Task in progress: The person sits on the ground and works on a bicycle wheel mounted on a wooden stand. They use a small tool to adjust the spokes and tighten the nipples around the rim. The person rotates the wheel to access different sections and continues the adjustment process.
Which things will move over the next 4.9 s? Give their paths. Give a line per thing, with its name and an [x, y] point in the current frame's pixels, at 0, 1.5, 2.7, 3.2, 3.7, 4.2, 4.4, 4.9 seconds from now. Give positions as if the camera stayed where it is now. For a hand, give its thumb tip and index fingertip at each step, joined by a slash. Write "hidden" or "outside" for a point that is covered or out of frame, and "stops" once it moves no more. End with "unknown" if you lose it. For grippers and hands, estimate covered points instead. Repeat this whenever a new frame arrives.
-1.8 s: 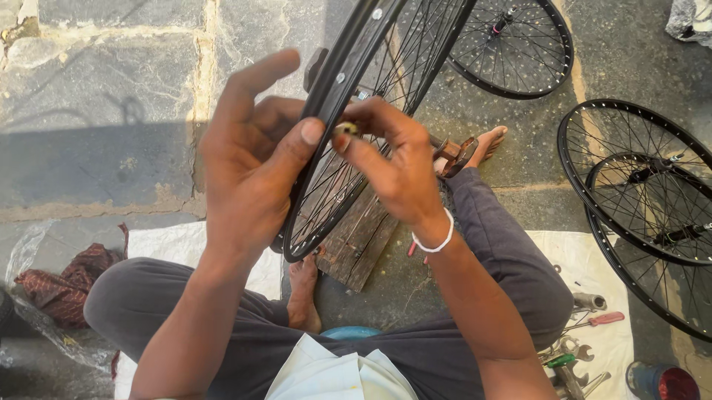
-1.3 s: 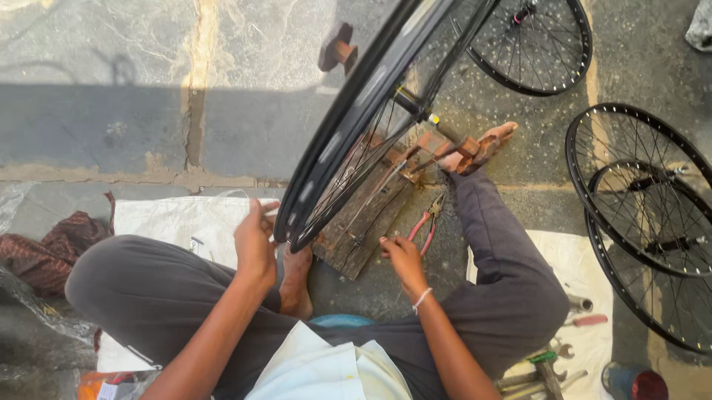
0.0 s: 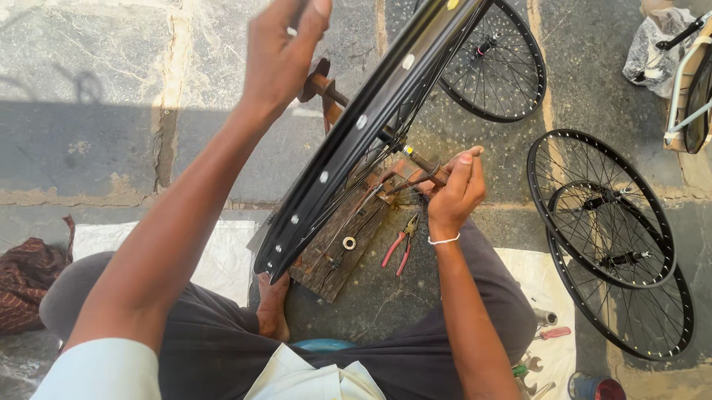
rusty truing stand with wooden base: [356, 211] [366, 189] [377, 197] [380, 193] [384, 193] [378, 197] [371, 201] [366, 229]
left hand: [323, 10]/[328, 24] [326, 48]/[328, 68] [331, 53]/[332, 71] [344, 53]/[343, 62] [353, 27]/[334, 58] [340, 58]/[314, 83] [354, 51]/[319, 89] [303, 13]/[311, 68]
right hand: [462, 155]/[448, 166] [439, 144]/[434, 154] [446, 149]/[439, 153] [460, 152]/[450, 158] [448, 141]/[449, 147] [427, 165]/[440, 150] [441, 137]/[449, 136] [448, 140]/[499, 113]

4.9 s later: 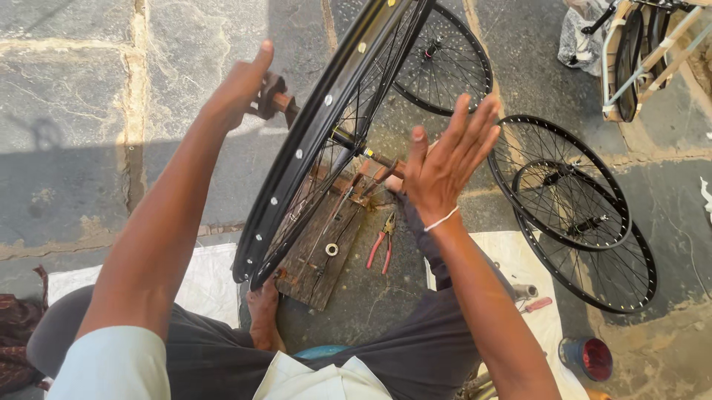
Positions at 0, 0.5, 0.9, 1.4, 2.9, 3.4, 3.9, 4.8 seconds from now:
black spoked bicycle wheel: [334, 133] [347, 144] [350, 164] [361, 131] hidden [657, 102] [551, 179] [542, 176]
left hand: [263, 40]/[278, 90] [381, 123]/[389, 59] [367, 135]/[387, 89] [342, 157]/[359, 102] [248, 110]/[238, 48] [262, 258]/[267, 248] [260, 252]/[261, 252] [227, 212]/[218, 188]
right hand: [416, 141]/[459, 111] [424, 159]/[470, 134] [375, 232]/[401, 205] [348, 256]/[366, 239] unknown

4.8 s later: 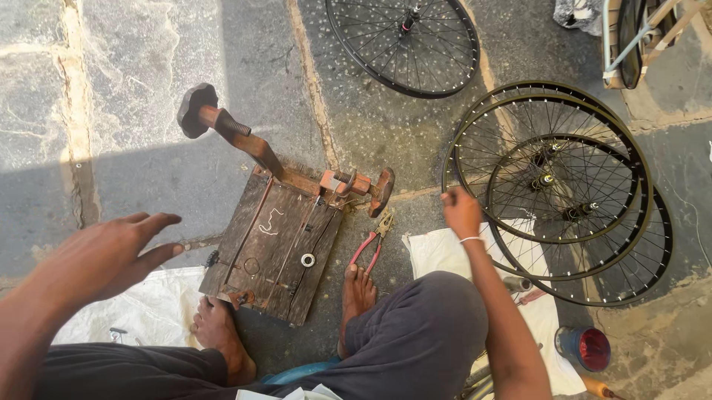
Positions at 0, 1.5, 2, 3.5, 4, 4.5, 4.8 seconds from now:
black spoked bicycle wheel: [543, 181] [561, 211] stops
black spoked bicycle wheel with red hub ring: [407, 22] outside [256, 5] [293, 158] stops
left hand: [182, 250]/[177, 220] [194, 285]/[193, 256] [184, 228]/[177, 197] [290, 191]/[287, 175] [294, 200]/[292, 156] [301, 191]/[307, 163] [305, 191]/[306, 164]
right hand: [444, 194]/[448, 195] [466, 70]/[474, 78] outside [454, 199]/[450, 199] [451, 200]/[447, 201] stops

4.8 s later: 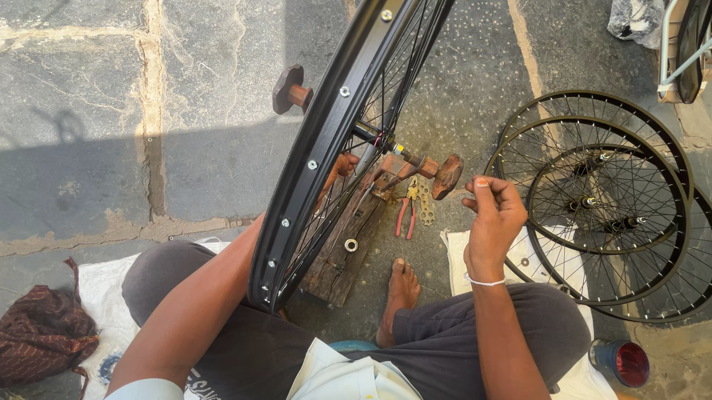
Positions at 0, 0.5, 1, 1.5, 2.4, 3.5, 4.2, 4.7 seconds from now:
black spoked bicycle wheel with red hub ring: [356, 131] [353, 134] [345, 129] [349, 134] [369, 140] [353, 133] [352, 136] [347, 132]
left hand: [349, 164]/[350, 140] [351, 166]/[343, 138] [338, 161]/[340, 138] [342, 160]/[343, 151] [354, 150]/[353, 142] [346, 152]/[350, 156] [337, 141]/[342, 146] [341, 153]/[344, 155]
right hand: [482, 181]/[477, 182] [482, 180]/[478, 181] [481, 180]/[477, 182] [483, 181]/[479, 182] [456, 196]/[476, 157] [442, 207]/[459, 151] [435, 209]/[456, 152] [486, 174]/[450, 163]

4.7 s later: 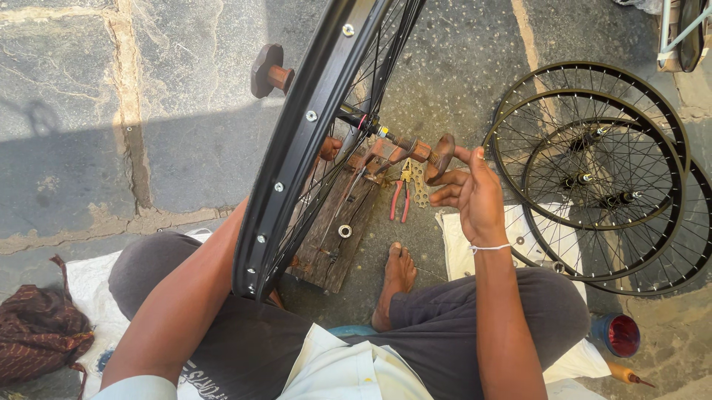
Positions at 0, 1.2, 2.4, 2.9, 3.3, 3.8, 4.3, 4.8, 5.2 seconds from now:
black spoked bicycle wheel with red hub ring: [336, 114] [337, 111] [342, 104] stops
rusty truing stand with wooden base: [348, 200] [346, 198] [343, 196] [333, 195] [341, 208] [338, 197] [341, 189] [341, 187] [349, 186]
left hand: [331, 138]/[334, 140] [333, 142]/[337, 139] [332, 119]/[328, 119] [301, 84]/[290, 86] [283, 45]/[283, 38] [307, 37]/[286, 47] [300, 32]/[281, 62] [300, 21]/[288, 39] [278, 37]/[286, 46]
right hand: [480, 156]/[443, 145] [477, 147]/[449, 144] [469, 129]/[433, 137] [499, 118]/[450, 137] [408, 173]/[428, 134] [397, 163]/[415, 139] [402, 152]/[422, 136] [424, 121]/[428, 122] [426, 112]/[426, 134]

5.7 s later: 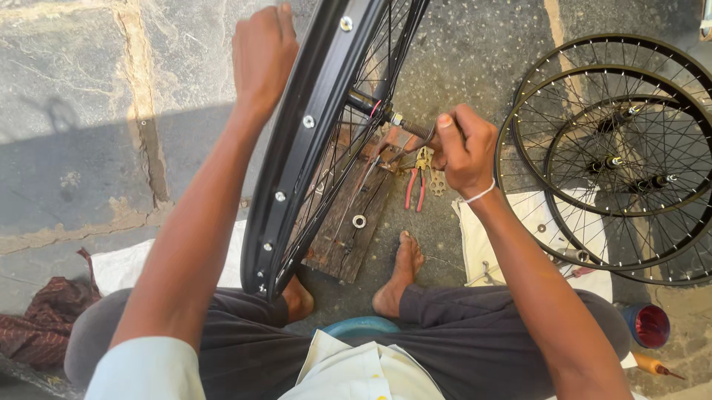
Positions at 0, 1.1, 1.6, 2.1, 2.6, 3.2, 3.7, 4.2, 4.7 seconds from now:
left hand: outside/[283, 24] [285, 13]/[285, 40] [281, 13]/[282, 45] [284, 11]/[279, 35] [262, 10]/[276, 24] [273, 12]/[283, 38] [272, 17]/[285, 40] [277, 10]/[282, 30] [286, 14]/[285, 35]
right hand: [443, 117]/[445, 139] [426, 131]/[441, 122] [426, 145]/[445, 125] [458, 101]/[445, 118] [438, 118]/[435, 138] [261, 297]/[274, 284] [264, 299]/[277, 292] [333, 259]/[350, 231] [442, 131]/[445, 136]

